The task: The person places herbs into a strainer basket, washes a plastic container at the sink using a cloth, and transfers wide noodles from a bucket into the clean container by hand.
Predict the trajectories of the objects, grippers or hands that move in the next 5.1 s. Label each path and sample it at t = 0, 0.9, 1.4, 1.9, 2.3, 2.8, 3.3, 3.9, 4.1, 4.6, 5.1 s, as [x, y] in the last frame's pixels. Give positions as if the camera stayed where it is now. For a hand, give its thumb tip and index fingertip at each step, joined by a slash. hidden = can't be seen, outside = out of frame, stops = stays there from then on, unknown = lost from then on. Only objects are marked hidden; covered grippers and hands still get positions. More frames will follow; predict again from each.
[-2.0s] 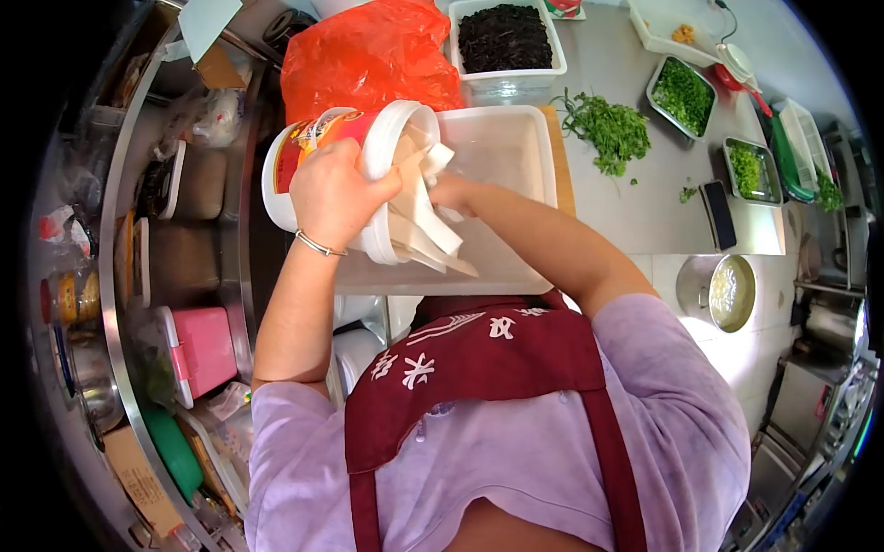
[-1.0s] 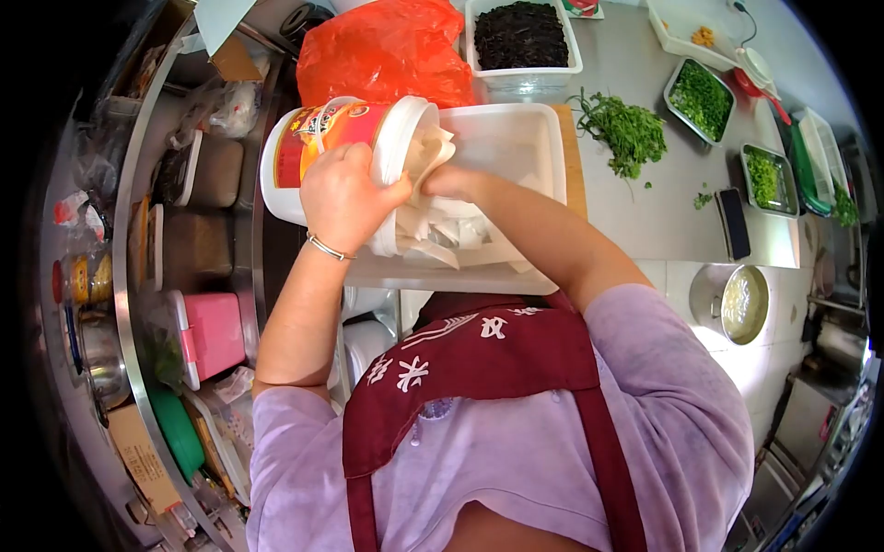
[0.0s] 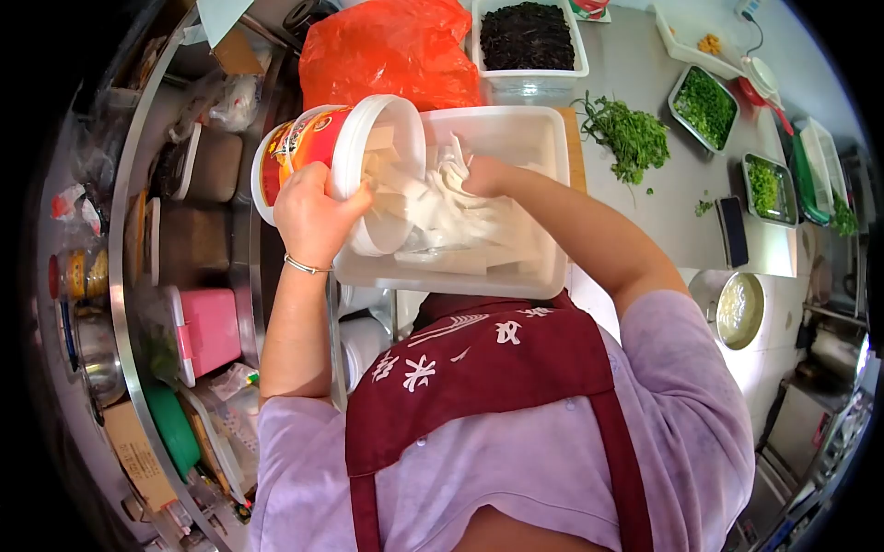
white bucket with red label: [343, 168] [302, 155] [283, 159] [287, 192] [324, 197] [334, 185] [340, 175] [309, 170] [306, 166] [303, 198] [278, 200]
wide white noodles: [434, 207] [429, 217] [424, 210] [391, 262] stops
left hand: [363, 186]/[327, 197] [352, 206]/[318, 206] [326, 214]/[293, 213] [244, 223]/[226, 250] [269, 233]/[244, 258] [285, 247]/[254, 262] [316, 253]/[268, 261] [319, 229]/[278, 248] [294, 223]/[257, 245] [265, 265]/[242, 284] [262, 255]/[238, 277]
right hand: [463, 185]/[459, 172] [446, 212]/[434, 185] [454, 224]/[451, 208] [442, 221]/[446, 215] [317, 181]/[299, 167] [326, 224]/[316, 209] [316, 207]/[319, 183] [414, 217]/[412, 208] [448, 213]/[445, 205] [327, 226]/[312, 217] [441, 242]/[431, 226]

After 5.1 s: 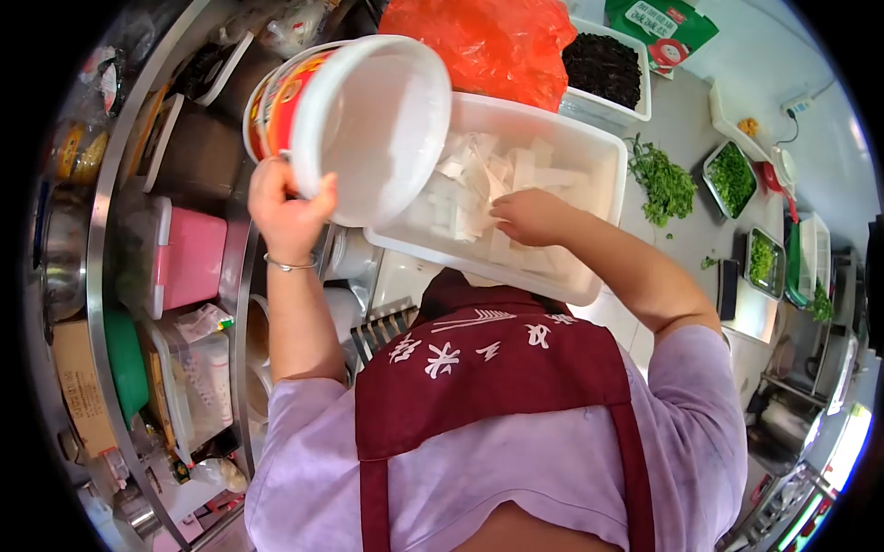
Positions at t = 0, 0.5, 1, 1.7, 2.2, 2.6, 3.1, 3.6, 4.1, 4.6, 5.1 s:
white bucket with red label: [351, 127] [305, 186] [294, 199] [292, 189] [327, 160] [337, 160] stops
wide white noodles: [490, 190] [482, 178] [478, 182] [470, 183] [470, 186] [474, 193] [464, 195] [472, 188] stops
white tub with pale contents: hidden hidden [268, 393] [268, 393] [268, 393] [268, 393] [268, 393] [268, 393] [268, 393] [275, 393] [277, 418]
left hand: [334, 175]/[293, 192] [244, 226]/[241, 249] [232, 241]/[234, 259] [232, 223]/[238, 234] [270, 188]/[283, 183] [263, 206]/[279, 206] [324, 267]/[325, 268] [369, 392]/[366, 392] [301, 434]/[304, 433] [271, 401]/[277, 396] [276, 431]/[277, 425]
right hand: [502, 227]/[493, 209] [450, 220]/[451, 172] [476, 212]/[466, 190] [457, 214]/[453, 189] [444, 170]/[441, 140] [441, 188]/[436, 159] [470, 205]/[471, 204] [508, 177]/[522, 172] [448, 237]/[461, 214] [367, 350]/[365, 337] [380, 357]/[384, 344]

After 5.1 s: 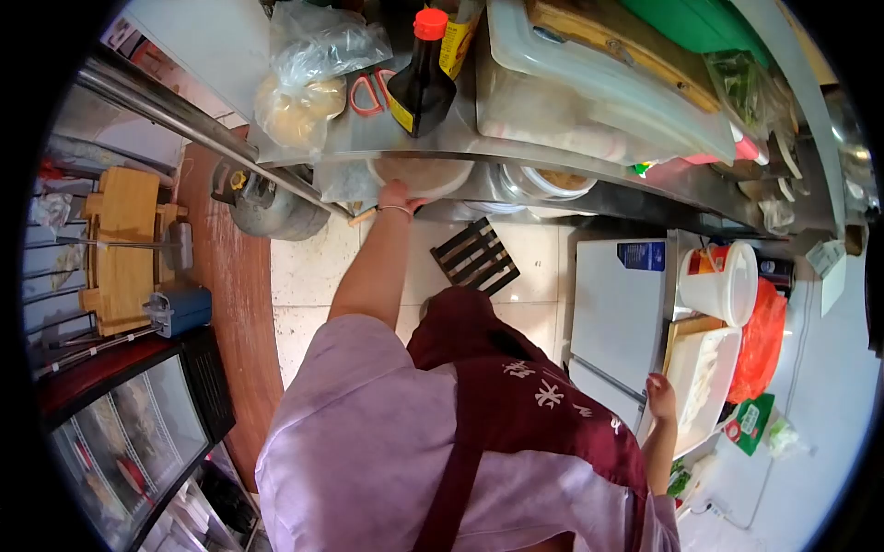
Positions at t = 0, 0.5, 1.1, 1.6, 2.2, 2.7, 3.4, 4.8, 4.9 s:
wide white noodles: [704, 373] [704, 373] [704, 373] [704, 373] [704, 373] [704, 373] [704, 373] [683, 399] [676, 400]
white rectangular plastic container: [702, 388] [702, 388] [702, 388] [702, 388] [702, 388] [702, 388] [702, 388] [677, 405] [670, 406]
white tub with pale contents: [420, 177] [367, 174] stops
white tub with brown noodles: [550, 182] [550, 182] [550, 182] [555, 184] [505, 178] [471, 173] [470, 164] stops
left hand: [401, 179]/[404, 176] [339, 176]/[345, 175] [452, 205]/[452, 206] [539, 164]/[533, 160] [476, 165]/[460, 159] [438, 160]/[429, 154] [608, 293]/[598, 287] [678, 407]/[675, 404] [667, 408]/[666, 403]
right hand: [649, 381]/[652, 376] [638, 392]/[638, 390] [618, 423]/[615, 422] [598, 459]/[601, 457] [597, 441]/[597, 438] [610, 436]/[608, 431] [680, 469]/[676, 472] [701, 426]/[699, 432] [696, 428]/[695, 434]

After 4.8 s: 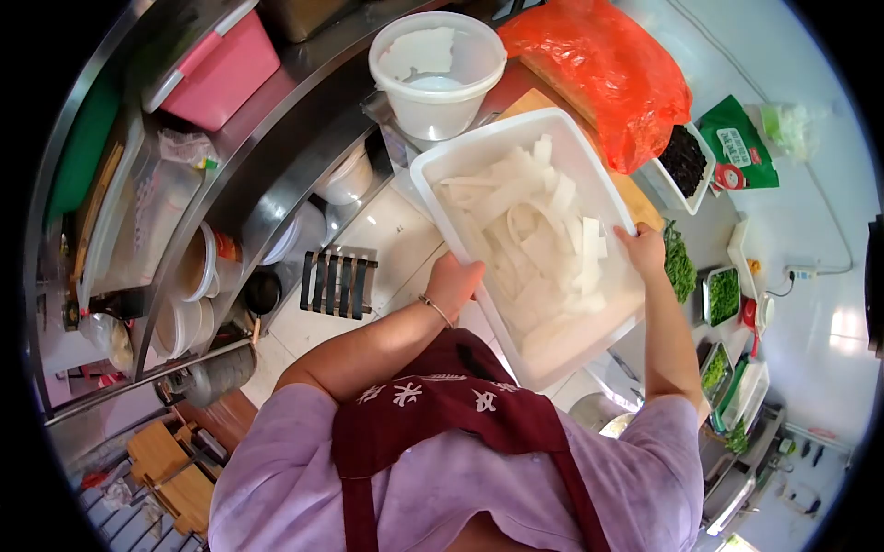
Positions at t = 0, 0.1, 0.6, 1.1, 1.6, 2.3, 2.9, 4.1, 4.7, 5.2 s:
white bucket with red label: [437, 75] [437, 75] [437, 75] [437, 75] [437, 75] [437, 75] [437, 75] [382, 111] [263, 411] outside
wide white noodles: [532, 232] [518, 243] [378, 292] [296, 256] [281, 223] [266, 218] [265, 203] [250, 202] [250, 202] hidden
white rectangular plastic container: [532, 246] [518, 258] [381, 304] [301, 257] [289, 229] [271, 220] [266, 206] [253, 201] [253, 201] hidden
left hand: [479, 265]/[482, 263] [460, 281]/[463, 274] [325, 346]/[332, 339] [271, 300]/[276, 296] [254, 257]/[259, 262] [263, 270]/[284, 276] [243, 243]/[245, 238] [257, 354]/[263, 350] [274, 481]/[273, 475] outside
right hand: [616, 231]/[630, 238] [605, 242]/[620, 247] [473, 257]/[496, 259] [348, 209]/[367, 203] [321, 177]/[338, 173] [298, 161]/[307, 158] [281, 139]/[286, 136] [366, 172]/[361, 164] [264, 409]/[266, 410] outside

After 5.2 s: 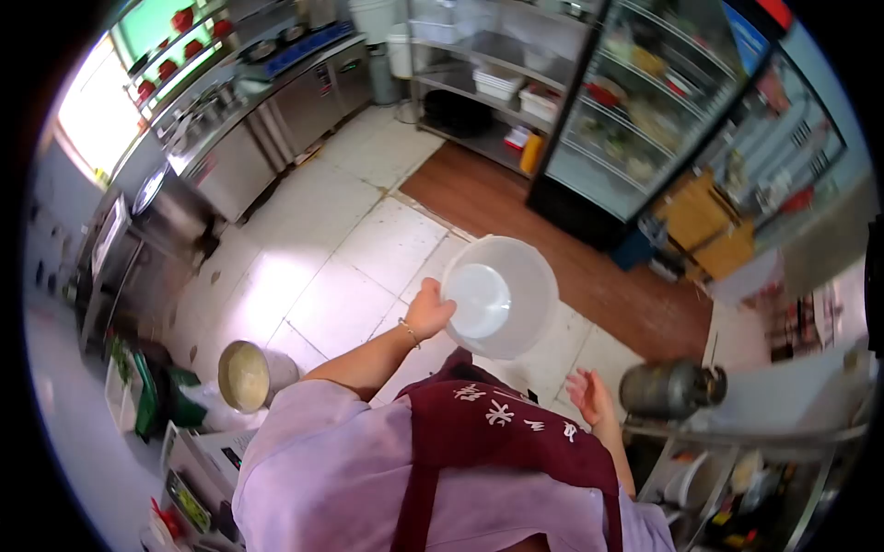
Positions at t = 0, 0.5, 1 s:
white bucket with red label: [497, 297] [324, 257] [264, 354]
left hand: [449, 302]/[436, 291] [312, 285]/[307, 295] [269, 373]/[275, 385]
right hand: [594, 371]/[577, 370] [514, 260]/[518, 264] [337, 227]/[341, 228]

